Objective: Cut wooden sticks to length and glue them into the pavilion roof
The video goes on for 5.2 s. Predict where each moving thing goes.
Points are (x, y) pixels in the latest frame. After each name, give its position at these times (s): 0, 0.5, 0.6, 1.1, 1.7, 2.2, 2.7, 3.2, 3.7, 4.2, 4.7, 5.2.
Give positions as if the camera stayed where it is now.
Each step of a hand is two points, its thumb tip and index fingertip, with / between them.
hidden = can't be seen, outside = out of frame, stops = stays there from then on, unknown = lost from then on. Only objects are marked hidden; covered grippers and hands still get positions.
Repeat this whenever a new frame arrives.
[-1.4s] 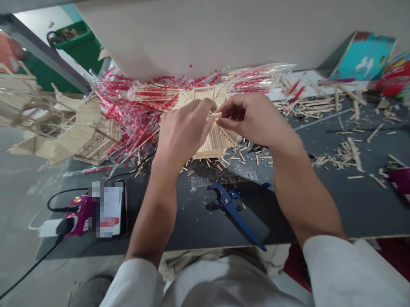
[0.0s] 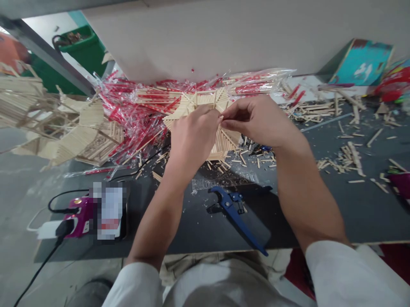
short wooden stick: (221, 118) (220, 117) (220, 117) (227, 111) hidden hidden hidden hidden hidden hidden hidden hidden
left hand: (220, 118)/(218, 123) (219, 120)/(218, 122) (219, 119)/(218, 121) (199, 113)/(199, 109) (192, 120)/(193, 116) (204, 124)/(203, 118) (202, 122)/(202, 122) (201, 121)/(203, 125) (189, 108)/(186, 114) (195, 116)/(188, 121) (194, 121)/(192, 123) (148, 118)/(157, 115)
right hand: (215, 128)/(221, 124) (215, 125)/(221, 123) (215, 126)/(221, 124) (228, 114)/(231, 115) (219, 125)/(221, 119) (218, 121)/(221, 120) (221, 121)/(219, 122) (222, 120)/(220, 123) (223, 115)/(220, 119) (221, 120)/(224, 115) (221, 118)/(220, 120) (258, 89)/(271, 89)

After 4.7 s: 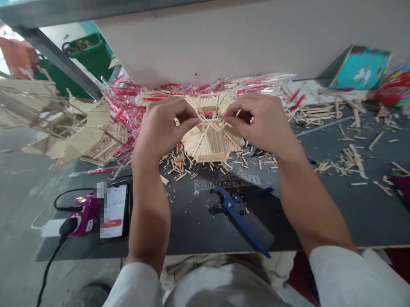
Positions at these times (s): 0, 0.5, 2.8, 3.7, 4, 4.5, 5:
left hand: (198, 121)/(196, 122) (154, 117)/(163, 114) (178, 126)/(179, 130) (199, 176)/(207, 149) (194, 170)/(192, 167) (192, 152)/(194, 152) (190, 143)/(189, 147)
right hand: (224, 118)/(223, 120) (259, 90)/(272, 90) (273, 81)/(264, 76) (289, 97)/(274, 95) (278, 103)/(272, 99) (250, 124)/(248, 125) (216, 147)/(212, 152)

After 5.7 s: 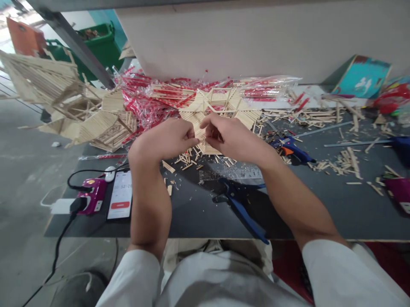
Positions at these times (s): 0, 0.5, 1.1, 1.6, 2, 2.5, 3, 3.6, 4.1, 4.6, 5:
hexagonal wooden stick pavilion: (220, 116) (220, 116) (220, 116) (218, 120) (219, 123) (221, 124) (217, 123) (218, 121) (220, 126) stops
clear plastic stencil ruler: (230, 173) (230, 173) (230, 173) (230, 173) (230, 173) (230, 173) (230, 173) (230, 173) (230, 173) (230, 178) (238, 127)
left hand: (196, 141)/(188, 143) (197, 143)/(189, 145) (188, 132)/(180, 140) (198, 124)/(190, 121) (196, 121)/(184, 106) (197, 140)/(191, 142) (194, 120)/(192, 113) (186, 110)/(184, 114) (201, 157)/(196, 156) (203, 152)/(199, 152) (205, 117)/(206, 110)
right hand: (209, 139)/(203, 134) (212, 141)/(202, 137) (284, 91)/(293, 92) (246, 105)/(249, 110) (253, 100)/(256, 115) (245, 106)/(251, 118) (246, 116)/(255, 130) (260, 122)/(270, 128) (245, 179)/(242, 174) (252, 172)/(253, 173) (261, 137)/(262, 137)

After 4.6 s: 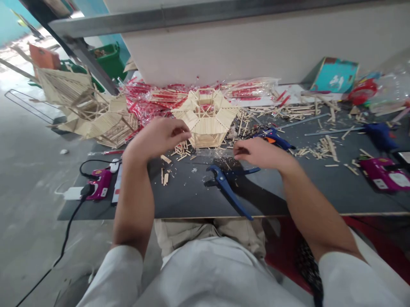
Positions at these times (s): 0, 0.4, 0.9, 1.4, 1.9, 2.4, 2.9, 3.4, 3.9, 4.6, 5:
clear plastic stencil ruler: (218, 163) (219, 116) (219, 113) stops
left hand: (190, 136)/(188, 138) (192, 110)/(193, 105) (199, 115)/(201, 105) stops
right hand: (237, 157)/(237, 158) (237, 123)/(240, 125) (237, 116)/(242, 117) (237, 112)/(243, 113) (237, 113)/(244, 113) (236, 112)/(242, 113) (236, 113)/(244, 113) (237, 113)/(245, 111) stops

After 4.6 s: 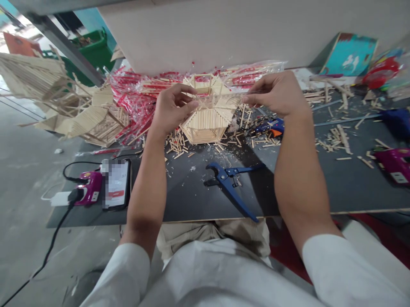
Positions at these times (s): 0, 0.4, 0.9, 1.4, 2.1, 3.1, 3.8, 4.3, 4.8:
clear plastic stencil ruler: (221, 101) (221, 101) (223, 100) (211, 132) (162, 188) (173, 197) (172, 197) (191, 196) (199, 186)
long wooden stick: hidden hidden hidden hidden hidden hidden hidden (255, 145) (205, 174)
left hand: (198, 106)/(195, 96) (198, 106)/(194, 96) (197, 104)/(191, 84) (163, 105)/(169, 116) (181, 153)/(177, 156) (203, 159)/(202, 164) (201, 156)/(201, 157) (195, 149)/(195, 148) (199, 151)/(198, 149)
right hand: (239, 102)/(249, 96) (239, 103)/(249, 96) (242, 102)/(252, 97) (254, 135)/(245, 142) (231, 149)/(234, 150) (250, 112)/(247, 111) (284, 69)/(280, 77) (243, 135)/(246, 142) (198, 169)/(210, 177)

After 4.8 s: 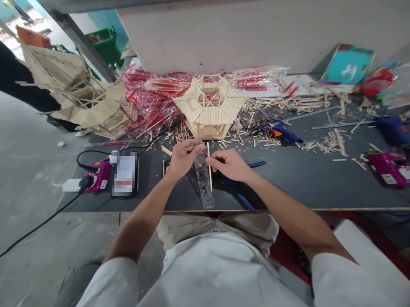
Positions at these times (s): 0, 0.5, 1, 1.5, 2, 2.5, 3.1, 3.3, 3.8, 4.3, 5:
left hand: (206, 145)/(203, 144) (210, 149)/(207, 151) (209, 149)/(206, 152) (212, 151)/(206, 153) (211, 153)/(205, 155) (211, 153)/(205, 154) (211, 153)/(206, 153) (211, 151)/(205, 153) (200, 139)/(196, 145) stops
right hand: (204, 161)/(214, 170) (206, 161)/(212, 172) (204, 159)/(212, 175) (206, 158)/(209, 174) (205, 160)/(213, 174) (205, 160)/(214, 174) (204, 161)/(214, 174) (203, 163)/(213, 174) (202, 157)/(204, 161) (199, 152)/(199, 154) (199, 151)/(202, 155)

